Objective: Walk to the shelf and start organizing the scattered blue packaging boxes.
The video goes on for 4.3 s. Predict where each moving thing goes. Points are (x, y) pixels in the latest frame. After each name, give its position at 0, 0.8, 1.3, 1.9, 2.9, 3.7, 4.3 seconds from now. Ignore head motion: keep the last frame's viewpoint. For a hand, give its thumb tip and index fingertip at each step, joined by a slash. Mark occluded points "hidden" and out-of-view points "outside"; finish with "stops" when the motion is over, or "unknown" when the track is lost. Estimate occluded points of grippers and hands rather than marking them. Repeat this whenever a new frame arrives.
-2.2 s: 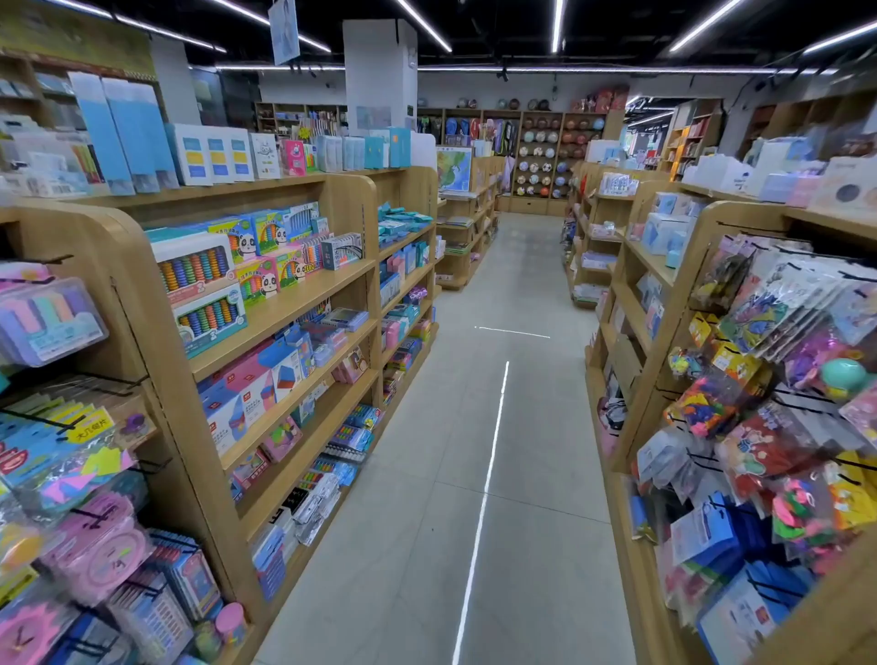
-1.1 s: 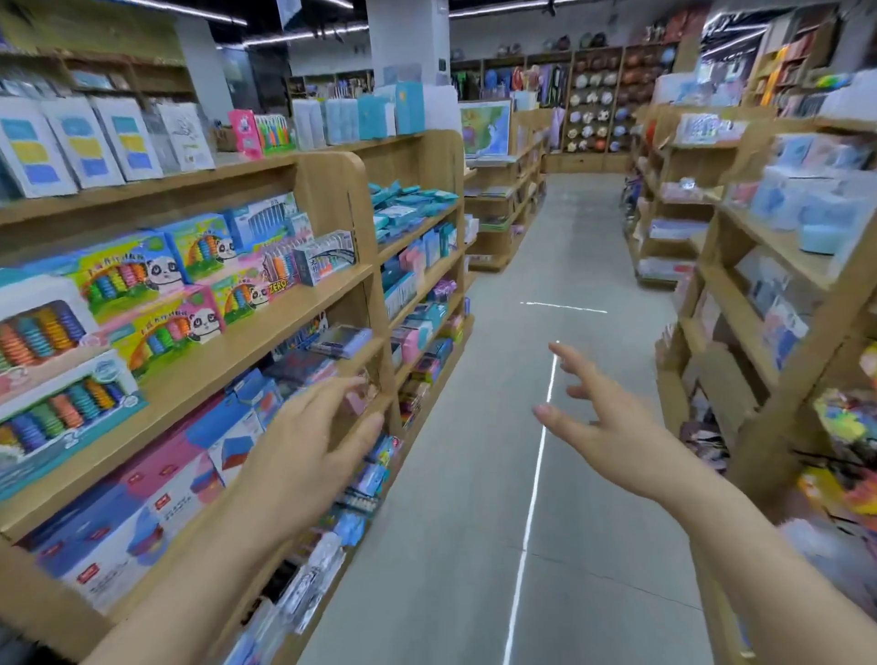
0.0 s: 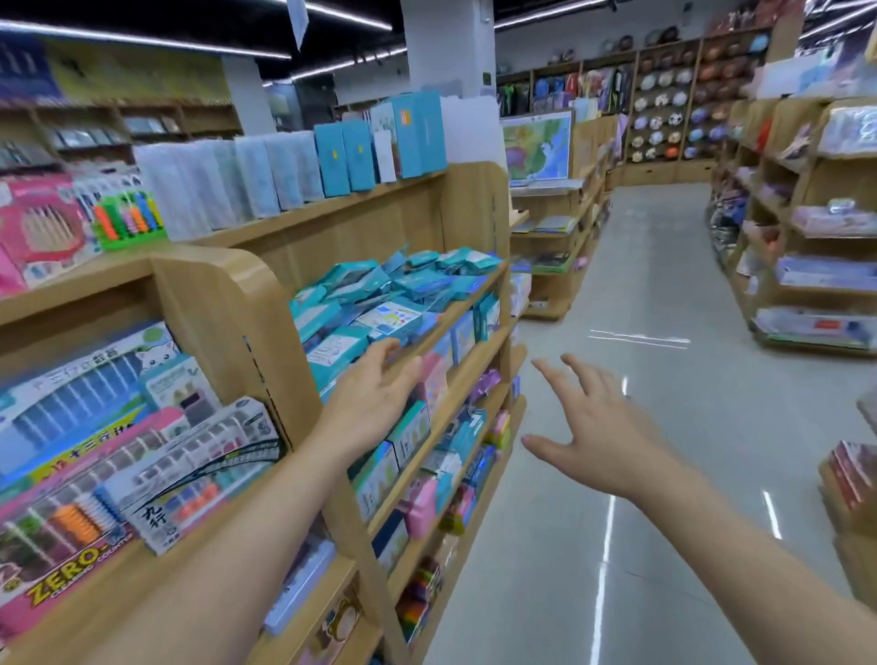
teal geometry shapes box: (478, 261) (478, 261) (472, 253) (467, 259) (468, 227) (457, 224) (457, 243)
teal geometry shapes box: hidden (448, 234) (453, 242) (441, 245) (455, 243) (430, 275) (430, 275)
purple-topped math kit box: hidden hidden hidden (473, 278) (473, 278) (470, 269) (406, 245)
left hand: (419, 353)/(402, 335) (440, 248)/(436, 244) (469, 249)/(449, 243) (463, 253)/(451, 247) (479, 207)/(475, 207) (484, 272)/(476, 261) (426, 238)/(421, 237)
right hand: (520, 431)/(536, 350) (479, 226)/(478, 224) (469, 237)/(471, 234) (457, 246)/(450, 238) (481, 230)/(469, 214) (467, 218)/(457, 201) (458, 224)/(449, 215)

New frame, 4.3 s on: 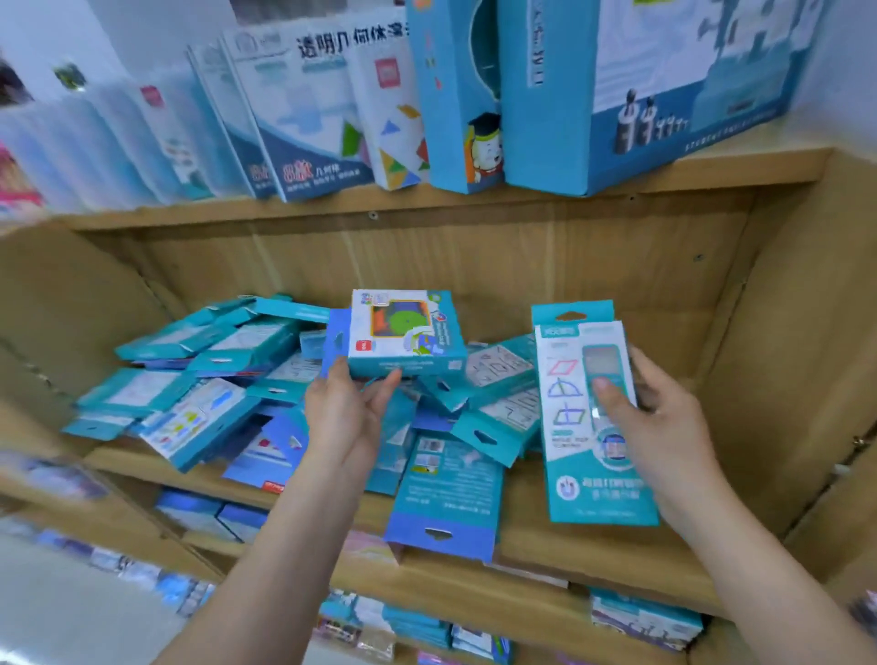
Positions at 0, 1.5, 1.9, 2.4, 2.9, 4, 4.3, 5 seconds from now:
teal geometry shapes box: (589, 415) (544, 388) (566, 354) (503, 384) (583, 401) (662, 361) (682, 332) (694, 308)
purple-topped math kit box: (397, 333) (435, 319) (459, 306) (407, 345) (457, 414) (488, 374) stops
left hand: (352, 357)/(368, 346) (426, 348)/(419, 341) (412, 252)/(429, 253) (371, 314)/(368, 280) (426, 359)/(453, 360) (662, 329)/(655, 295) (661, 297)/(663, 257) (526, 311)/(541, 312)
right hand: (595, 381)/(606, 336) (546, 357)/(555, 339) (567, 315)/(563, 295) (502, 359)/(499, 341) (582, 372)/(601, 321) (676, 425)/(728, 357) (676, 371)/(710, 333) (632, 317)/(667, 274)

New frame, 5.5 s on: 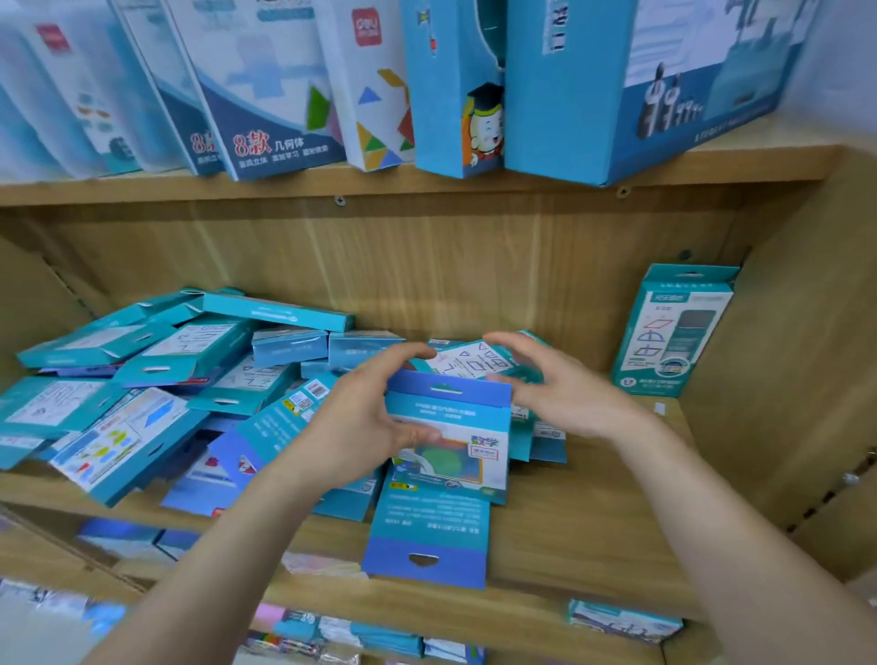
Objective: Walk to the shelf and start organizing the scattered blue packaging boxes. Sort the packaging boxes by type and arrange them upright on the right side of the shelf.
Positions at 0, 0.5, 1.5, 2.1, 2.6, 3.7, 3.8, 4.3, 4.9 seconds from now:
teal geometry shapes box: (473, 361) (469, 361) (462, 361) (466, 425) (496, 420) (511, 402) (526, 399) (475, 340) (427, 325)
teal geometry shapes box: (522, 418) (522, 418) (516, 378) (481, 358) (505, 365) (534, 345) (534, 345) (531, 398) (576, 328)
purple-topped math kit box: (449, 436) (367, 425) (284, 314) (358, 296) (472, 304) (457, 298) stops
left hand: (443, 436)/(439, 354) (369, 382)/(339, 315) (266, 271)/(249, 252) (388, 253)/(399, 236) (465, 279)/(489, 258) (508, 394)/(509, 347) (513, 454)/(524, 366) (460, 317)/(447, 311) (402, 278)/(394, 277)
right hand: (482, 378)/(475, 339) (451, 354)/(450, 338) (466, 419)/(419, 364) (440, 525)/(444, 431) (479, 499)/(478, 398) (523, 443)/(537, 376) (524, 440)/(545, 374) (530, 475)/(511, 403) (650, 278)/(626, 302)

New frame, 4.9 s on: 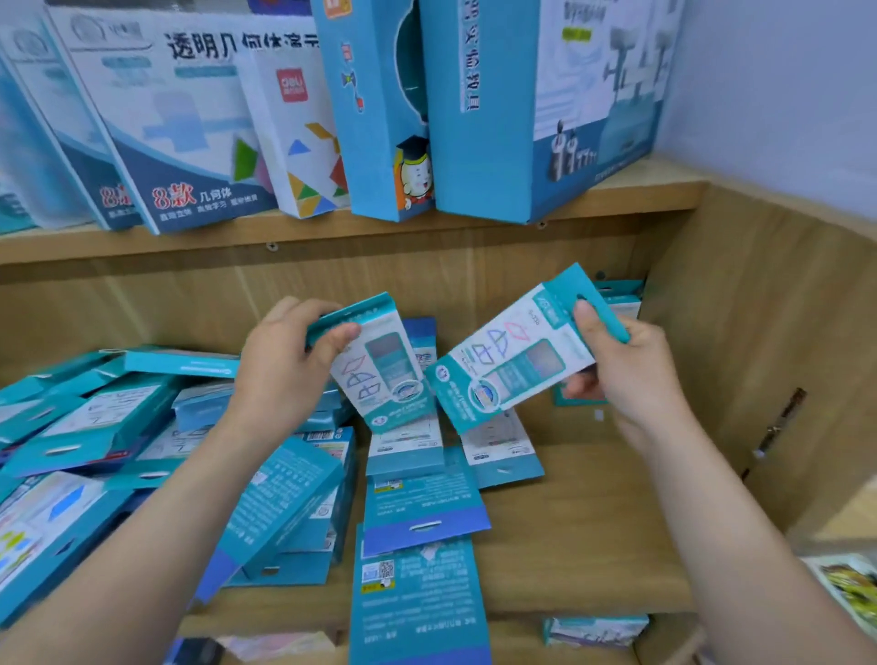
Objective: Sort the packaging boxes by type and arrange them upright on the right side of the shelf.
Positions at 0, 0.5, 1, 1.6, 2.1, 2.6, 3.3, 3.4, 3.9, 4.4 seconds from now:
teal geometry shapes box: (377, 363) (384, 367) (426, 366) (512, 378) (533, 378) (597, 363) (606, 360) (609, 359) stops
teal geometry shapes box: (521, 351) (522, 393) (582, 409) (618, 423) (596, 357) (609, 296) stops
blue 3D frame model box: (499, 446) (499, 446) (499, 446) (499, 446) (499, 446) (499, 446) (499, 446) (499, 446) (502, 407) (522, 386)
left hand: (348, 319)/(339, 319) (348, 313)/(344, 299) (385, 302)/(384, 300) (503, 321)/(500, 309) (529, 325)/(527, 300) (576, 376)/(545, 334) (578, 380)/(560, 354) (566, 396)/(560, 374) (527, 459)/(517, 438) (477, 330)/(481, 345)
right hand: (577, 299)/(560, 322) (564, 317)/(550, 343) (622, 337)/(610, 348) (631, 364)/(652, 321) (632, 324)/(641, 268) (590, 412)/(611, 345) (610, 388)/(618, 320) (612, 382)/(623, 317) (623, 384)/(633, 322) (602, 405)/(610, 348)

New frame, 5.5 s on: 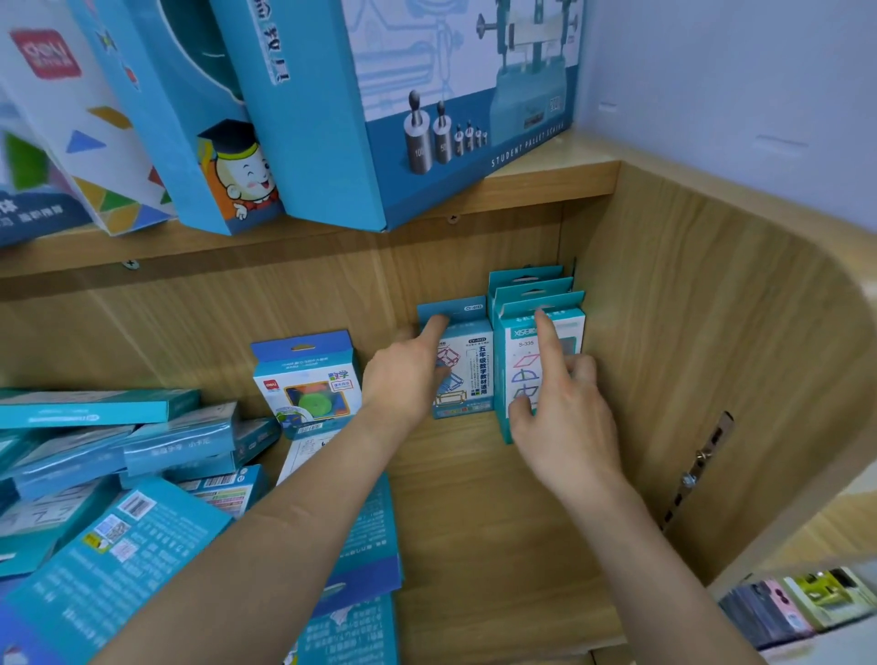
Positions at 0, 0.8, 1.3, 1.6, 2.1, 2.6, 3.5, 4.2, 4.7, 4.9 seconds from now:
purple-topped math kit box: (364, 551) (364, 551) (335, 551) (310, 532) (302, 552) (301, 556) (442, 561) stops
purple-topped math kit box: (345, 636) (345, 636) outside (340, 648) (465, 503) (470, 467) (428, 411) (396, 405) (329, 418) (320, 419)
blue 3D frame model box: (459, 359) (373, 374) stops
blue box with white label: (307, 450) (307, 450) (307, 450) (307, 450) (307, 450) (307, 450) (312, 493) (279, 552) (300, 591) (287, 608)
left hand: (444, 358)/(441, 313) (312, 534)/(312, 520) (267, 609)/(285, 573) (229, 526)/(224, 533) (217, 523)/(217, 540) (275, 579)/(254, 501) (302, 523)/(314, 487) (177, 590)/(229, 550) outside (253, 546)/(263, 514)
right hand: (516, 389)/(549, 305) (420, 486)/(403, 456) outside/(382, 637) outside (513, 447)/(491, 458) (513, 404)/(490, 416) (459, 342)/(444, 357) (419, 337)/(408, 352) (342, 365)/(343, 371) (339, 370)/(337, 377)

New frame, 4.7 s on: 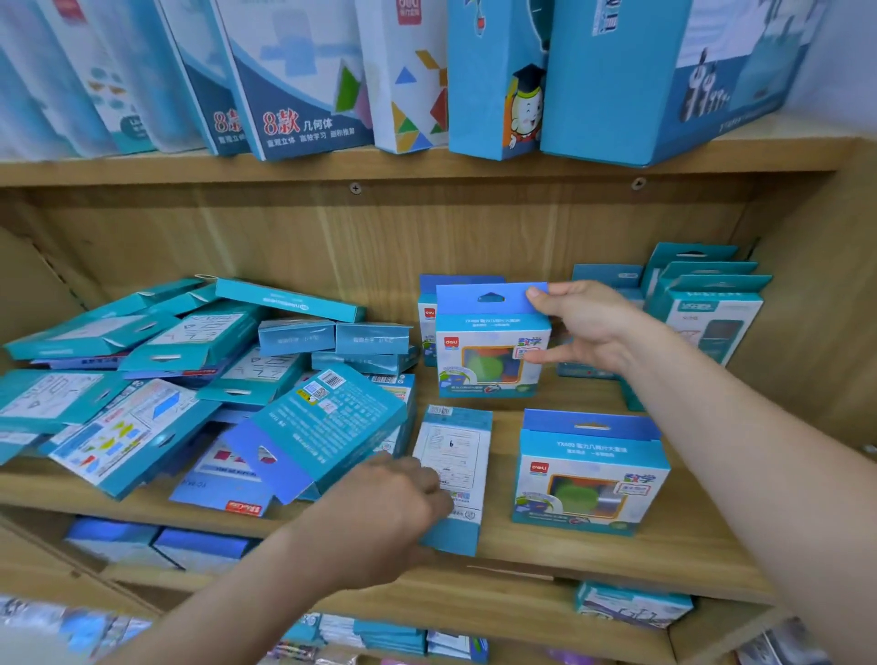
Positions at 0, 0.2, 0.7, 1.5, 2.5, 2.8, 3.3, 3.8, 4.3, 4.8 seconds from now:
purple-topped math kit box: (588, 474) (588, 474) (588, 474) (588, 474) (579, 462) (585, 424) (478, 328) (449, 343) (380, 324) (380, 324)
purple-topped math kit box: (491, 343) (478, 343) (476, 353) (456, 335) (460, 329) (460, 329) (460, 329) (460, 329) (460, 329) hidden
blue 3D frame model box: (373, 339) (373, 339) (373, 339) (373, 339) (373, 339) (373, 339) (381, 338) (372, 320) (266, 251) (310, 285)
left hand: (432, 562)/(426, 525) (446, 415)/(446, 398) (460, 331)/(429, 270) (428, 324)/(421, 285) (529, 411)/(525, 422) (455, 382)/(467, 370) (372, 359)/(383, 315) (352, 335)/(362, 300) (210, 240)/(182, 206) (220, 265)/(224, 225)
right hand: (520, 296)/(517, 302) (509, 302)/(508, 308) (499, 329)/(501, 329) (481, 333)/(485, 322) (588, 470)/(583, 415) (590, 426)/(595, 385) (487, 329)/(497, 296) (475, 351)/(480, 296) (373, 345)/(396, 223) (340, 382)/(383, 225)

